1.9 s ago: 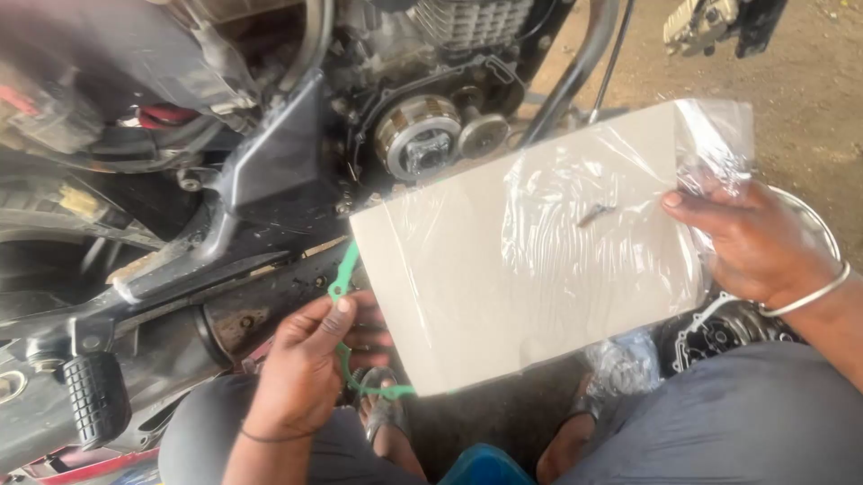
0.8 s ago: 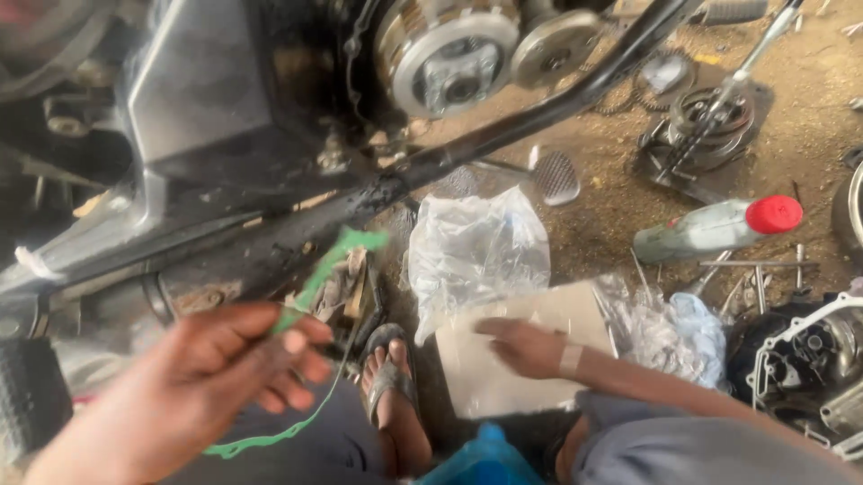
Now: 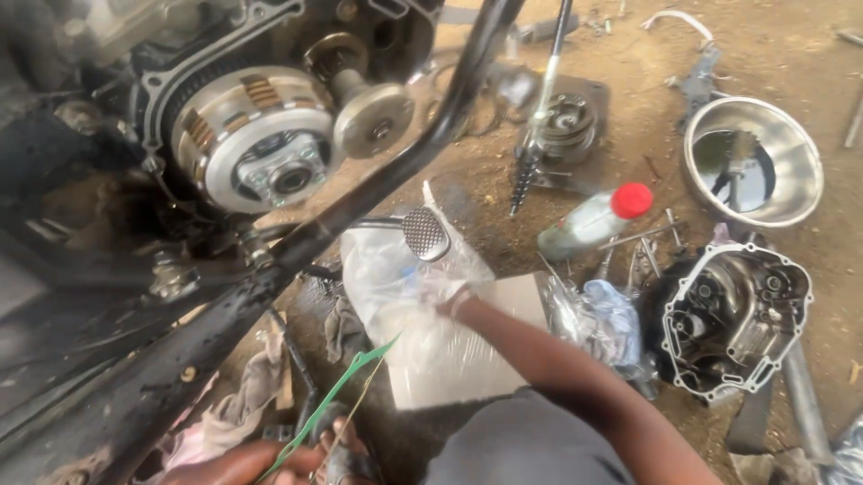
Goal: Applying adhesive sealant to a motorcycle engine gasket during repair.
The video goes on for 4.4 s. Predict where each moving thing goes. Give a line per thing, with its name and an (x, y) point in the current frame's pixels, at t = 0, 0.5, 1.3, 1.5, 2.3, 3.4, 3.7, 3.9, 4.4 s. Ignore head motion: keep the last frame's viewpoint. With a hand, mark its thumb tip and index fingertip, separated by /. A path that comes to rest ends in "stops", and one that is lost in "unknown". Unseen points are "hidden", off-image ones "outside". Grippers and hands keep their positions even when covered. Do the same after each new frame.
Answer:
green engine gasket: (330, 401) (378, 380) (269, 409) (256, 430) (218, 391) (234, 372) (324, 417) (348, 447) (448, 438)
cardboard sheet in clear plastic sleeve: (469, 344) (469, 344) (469, 344) (390, 472) (391, 393) (462, 341) (490, 424) (487, 437) outside
translucent white plastic bag: (405, 276) (517, 288) (307, 359) (307, 359) (374, 306) (425, 291) (435, 483) stops
small blue and white Resibond box: (411, 276) (502, 378) (418, 411) (418, 457) (403, 337) (456, 319) (481, 429) (508, 445) (742, 307)
left hand: (296, 461)/(300, 448) (355, 457)/(379, 440) outside/(257, 466) outside (155, 482)/outside (176, 448)/(158, 466) (263, 467)/(261, 470) outside outside
right hand: (441, 324)/(430, 316) (516, 357)/(494, 336) (485, 371)/(467, 363) (494, 390)/(482, 382) (455, 317)/(443, 313) (484, 308)/(480, 294) (509, 408)/(503, 386) (528, 424)/(521, 409) (699, 271)/(687, 236)

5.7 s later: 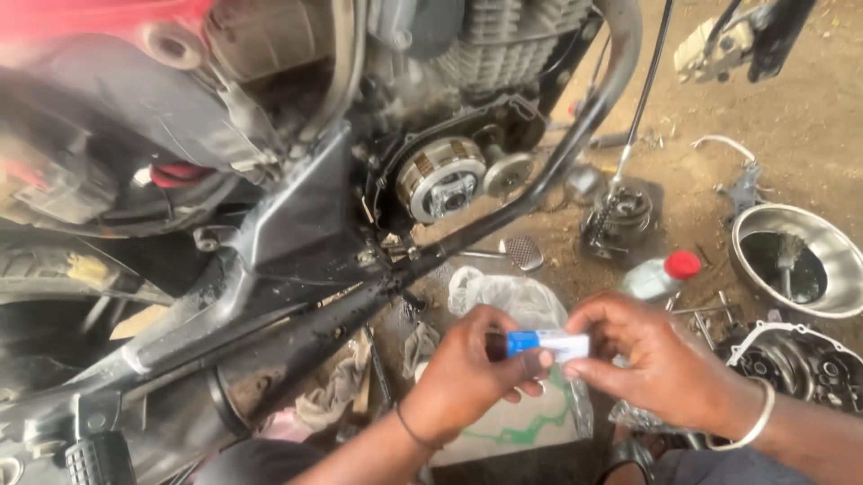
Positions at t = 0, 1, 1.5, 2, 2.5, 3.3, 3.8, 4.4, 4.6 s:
small blue and white Resibond box: (546, 346) (549, 309) (538, 301) (539, 285) (543, 306) (580, 284) (575, 281) (579, 280) (568, 253)
small blue and white sealant tube: hidden hidden hidden hidden hidden (522, 308) (528, 330) (504, 313) (533, 318)
small white tube cap: hidden hidden hidden hidden hidden hidden hidden (508, 300) (538, 322)
left hand: (543, 356)/(518, 341) (527, 334)/(510, 325) (523, 333)/(507, 326) (498, 311)/(498, 295) (507, 328)/(512, 273) (502, 319)/(520, 309) (501, 268)/(544, 291) (507, 300)/(512, 275) (541, 323)/(537, 284)
right hand: (570, 372)/(568, 341) (573, 325)/(560, 299) (568, 308)/(550, 282) (572, 295)/(560, 274) (560, 317)/(555, 299) (620, 269)/(585, 257) (585, 271)/(579, 247) (592, 258)/(595, 225) (559, 309)/(537, 285)

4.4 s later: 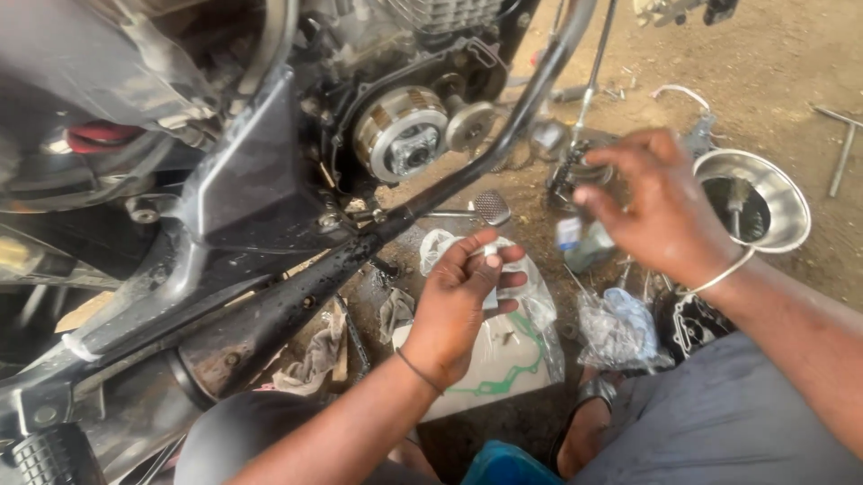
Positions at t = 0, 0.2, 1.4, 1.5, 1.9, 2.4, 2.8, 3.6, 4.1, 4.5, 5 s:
small blue and white Resibond box: (568, 234) (551, 222) stops
small blue and white sealant tube: (489, 273) (520, 276) (531, 259) (529, 260) (525, 251) (518, 250) (516, 249) (514, 249) (524, 250) (525, 244) (520, 253)
small white tube cap: (492, 260) (525, 280) (554, 256) (557, 253) (547, 246) (566, 214) (546, 226) (540, 240) (546, 240) (547, 232) (577, 197)
left hand: (492, 260)/(496, 233) (529, 282)/(522, 241) (514, 267)/(517, 269) (511, 265)/(521, 267) (510, 259)/(516, 261) (499, 259)/(513, 257) (496, 259)/(513, 248) (493, 261)/(506, 247) (508, 264)/(517, 250) (516, 265)/(521, 235) (511, 262)/(523, 250)
right hand: (579, 209)/(582, 174) (548, 266)/(522, 243) (551, 264)/(551, 264) (550, 275)/(549, 268) (547, 256)/(537, 253) (577, 218)/(550, 210) (559, 235)/(540, 217) (557, 248)/(541, 238) (553, 248)/(547, 226) (560, 239)/(544, 225) (582, 226)/(570, 217)

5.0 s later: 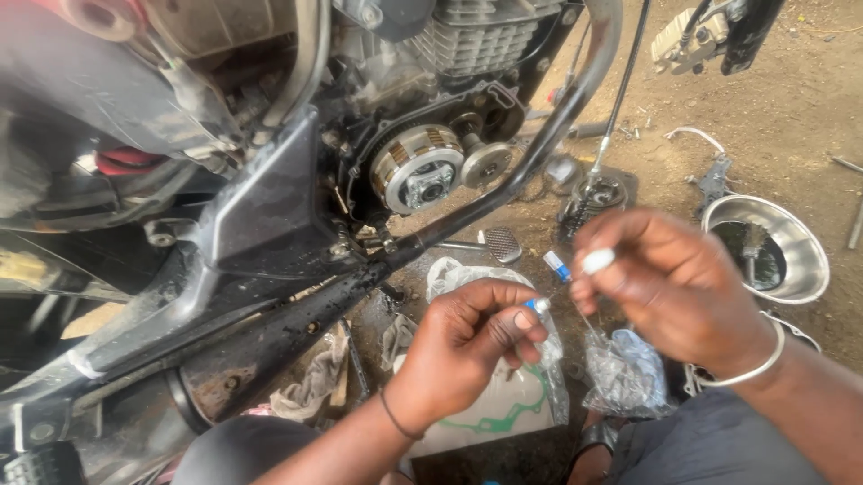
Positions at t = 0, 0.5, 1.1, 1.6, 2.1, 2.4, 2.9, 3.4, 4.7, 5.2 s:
green engine gasket: (483, 388) (483, 388) (483, 388) (483, 388) (513, 379) (522, 379) (575, 457) (482, 385) (462, 388) (516, 398)
small blue and white sealant tube: (535, 307) (493, 277) (543, 313) (612, 291) (639, 297) (648, 293) (592, 375) (497, 380) (528, 318) (606, 287)
left hand: (526, 317)/(538, 303) (507, 291)/(501, 267) (540, 326)/(529, 279) (427, 355)/(418, 360) (486, 342)/(494, 332) (484, 341)/(486, 338) (496, 361)/(495, 342) (493, 378)/(487, 350) (461, 381)/(466, 347) (448, 371)/(452, 341)
right hand: (603, 290)/(590, 280) (521, 307)/(522, 289) (573, 299)/(555, 293) (625, 298)/(600, 276) (654, 309)/(629, 286) (662, 304)/(635, 282) (597, 351)/(573, 325) (548, 371)/(531, 342) (578, 291)/(573, 280) (608, 256)/(601, 248)

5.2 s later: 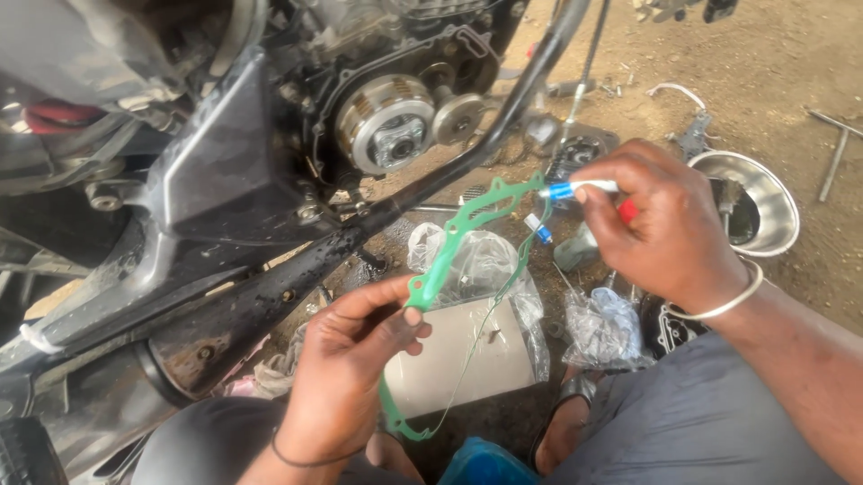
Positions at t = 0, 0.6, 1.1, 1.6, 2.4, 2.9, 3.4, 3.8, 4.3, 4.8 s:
green engine gasket: (461, 296) (452, 305) (430, 319) (378, 262) (401, 282) (383, 304) (371, 256) (395, 279) (402, 322) (383, 328)
small blue and white sealant tube: (574, 189) (561, 192) (548, 241) (474, 291) (535, 251) (550, 183) (464, 296) (470, 346) stops
left hand: (415, 318)/(420, 287) (411, 331)/(418, 298) (385, 334)/(391, 298) (319, 289)/(327, 248) (305, 304)/(337, 246) (282, 311)/(307, 260) (334, 290)/(341, 258) (383, 307)/(389, 274) (430, 299)/(423, 272) (421, 311)/(423, 307)
right hand: (584, 191)/(576, 183) (573, 187)/(572, 179) (560, 223)/(557, 219) (533, 245)/(529, 233) (549, 197)/(557, 196) (564, 150)/(573, 140) (473, 294)/(474, 288) (506, 297)/(523, 300) (452, 324)/(436, 254) (459, 310)/(466, 302)

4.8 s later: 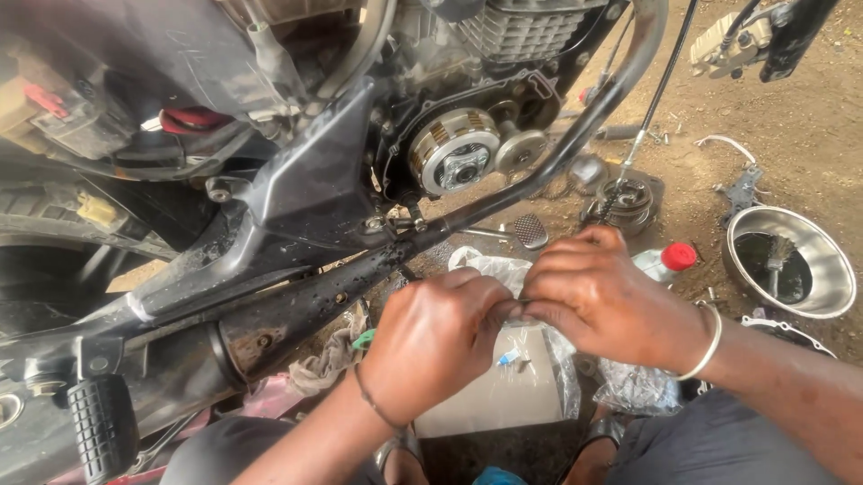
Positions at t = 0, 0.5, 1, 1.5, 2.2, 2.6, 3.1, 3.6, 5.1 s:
green engine gasket: (512, 313) (527, 289) (527, 296) (530, 294) (548, 292) (560, 286) (562, 282) (559, 279) (545, 285)
left hand: (498, 313)/(501, 309) (507, 298)/(502, 302) (504, 299)/(504, 304) (515, 301)/(507, 301) (532, 309)/(513, 309) (520, 307)/(511, 305) (504, 303)/(502, 295) (491, 295)/(491, 291) (484, 305)/(488, 300)
right hand: (527, 317)/(532, 310) (652, 226)/(632, 247) (543, 304)/(546, 297) (532, 323)/(522, 288) (578, 290)/(581, 293) (641, 252)/(634, 251) (591, 276)/(583, 262) (690, 178)/(682, 187) (616, 276)/(607, 268)

